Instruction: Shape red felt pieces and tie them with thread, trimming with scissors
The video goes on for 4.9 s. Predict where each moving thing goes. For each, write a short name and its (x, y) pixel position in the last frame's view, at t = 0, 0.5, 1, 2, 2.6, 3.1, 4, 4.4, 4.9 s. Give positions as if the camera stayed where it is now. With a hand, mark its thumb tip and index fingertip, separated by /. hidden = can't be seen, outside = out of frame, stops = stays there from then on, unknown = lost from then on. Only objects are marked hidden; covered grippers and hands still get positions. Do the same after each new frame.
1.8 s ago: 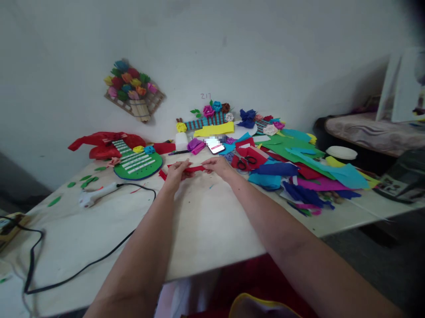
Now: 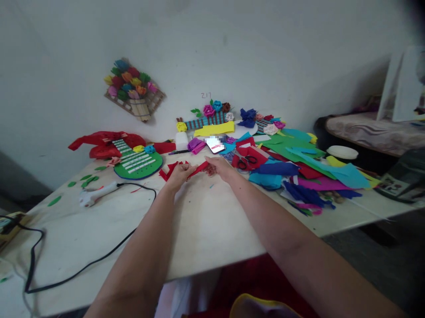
folded red felt strip: (199, 169) (198, 166) (200, 164) (201, 165) (202, 165) (204, 166) (202, 164) (207, 164) (205, 163)
bunch of red felt strips: (169, 170) (169, 170) (169, 170) (169, 170) (169, 170) (169, 170) (169, 170) (179, 168) (192, 170)
left hand: (198, 166)/(189, 176) (197, 164)/(190, 175) (200, 166)/(194, 175) (201, 166)/(192, 175) (201, 166)/(196, 176) (203, 167)/(199, 173) (196, 163)/(195, 167) (185, 169)/(178, 165) (188, 163)/(187, 161)
right hand: (205, 157)/(205, 165) (204, 157)/(203, 167) (200, 164)/(202, 168) (201, 162)/(204, 167) (202, 161)/(204, 165) (200, 161)/(206, 167) (203, 161)/(205, 164) (208, 162)/(207, 164) (210, 160)/(210, 162)

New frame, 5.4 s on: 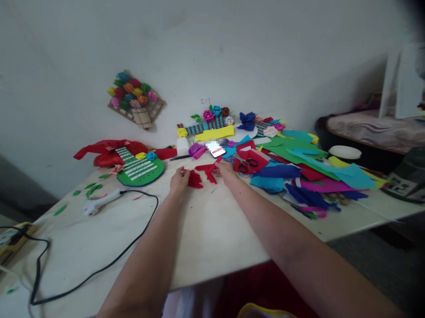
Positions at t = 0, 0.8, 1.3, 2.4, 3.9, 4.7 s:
folded red felt strip: (207, 168) (206, 167) (205, 166) (202, 166) (199, 166) (197, 165)
left hand: (189, 170)/(185, 167) (206, 175)/(203, 167) (204, 176)/(205, 168) (203, 172)/(205, 168) (202, 172)/(201, 172) (202, 175)/(201, 173)
right hand: (215, 163)/(215, 164) (205, 166)/(208, 171) (204, 166)/(207, 173) (204, 169)/(205, 171) (204, 171)/(205, 171) (200, 170)/(203, 173)

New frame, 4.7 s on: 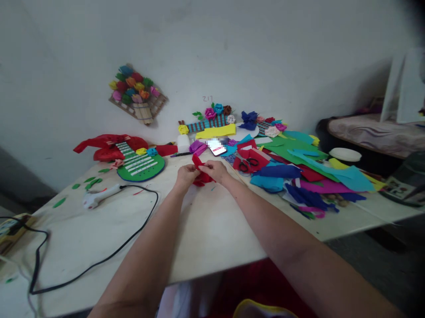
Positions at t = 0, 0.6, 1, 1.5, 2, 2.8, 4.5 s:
folded red felt strip: (198, 163) (198, 164) (191, 162) (189, 163) (188, 164) (189, 162) (193, 163)
left hand: (202, 172)/(201, 170) (202, 170)/(200, 169) (193, 164)/(192, 165) (190, 165)/(189, 166) (189, 166)/(188, 166) (193, 166)/(190, 166) (195, 166)/(194, 163)
right hand: (200, 168)/(203, 171) (203, 169)/(203, 171) (212, 163)/(209, 164) (212, 181)/(207, 172) (218, 168)/(215, 167) (209, 162)/(207, 159) (204, 169)/(204, 166)

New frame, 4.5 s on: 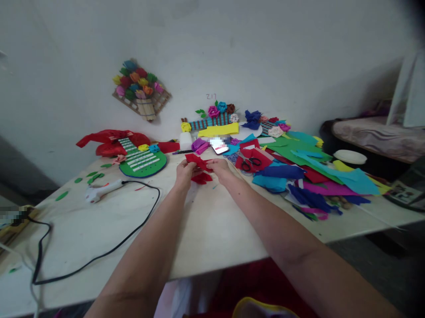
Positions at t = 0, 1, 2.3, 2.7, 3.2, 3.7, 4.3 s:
folded red felt strip: (195, 161) (199, 161) (203, 157) (204, 156) (204, 157) (203, 157) (200, 160)
left hand: (197, 164)/(196, 161) (201, 166)/(200, 162) (204, 162)/(196, 167) stops

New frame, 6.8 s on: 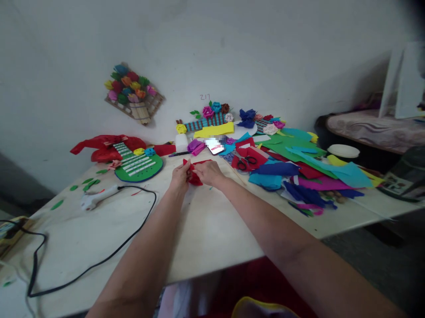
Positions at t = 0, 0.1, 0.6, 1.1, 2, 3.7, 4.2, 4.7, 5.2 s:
folded red felt strip: (188, 167) (188, 167) (186, 165) (187, 167) (191, 172) (192, 173) (190, 171) (192, 170) (198, 166)
left hand: (192, 160)/(187, 170) (193, 160)/(187, 170) (187, 158)/(187, 164) (187, 160)/(186, 165) (186, 164)/(186, 167) (186, 175)/(189, 171) (187, 179)/(190, 178) (192, 172)/(191, 169) (198, 173)/(195, 168)

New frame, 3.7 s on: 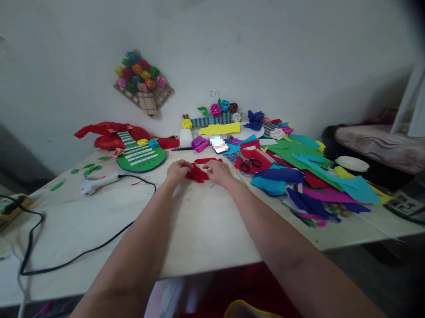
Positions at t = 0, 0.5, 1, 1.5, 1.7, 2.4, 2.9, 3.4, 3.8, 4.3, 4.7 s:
folded red felt strip: (194, 170) (192, 167) (195, 166) (201, 163) (201, 162) (182, 157) (182, 158) (187, 158) (193, 158) stops
bunch of red felt strips: (199, 176) (199, 176) (199, 176) (199, 176) (199, 176) (197, 170) (198, 168) (199, 161) stops
left hand: (187, 171)/(191, 167) (189, 175)/(192, 174) (194, 168)/(193, 165) (200, 169)/(198, 164) (200, 169)/(198, 166) (182, 157)/(180, 159) (182, 158)/(180, 159) (189, 161)/(185, 162) (196, 163)/(193, 163) (199, 164)/(196, 163) (199, 165)/(197, 163)
right hand: (208, 171)/(202, 168) (210, 170)/(203, 168) (203, 159)/(201, 166) (203, 168)/(204, 169) (204, 167)/(204, 168) (197, 173)/(203, 170) (205, 170)/(203, 170) (203, 162)/(202, 163) stops

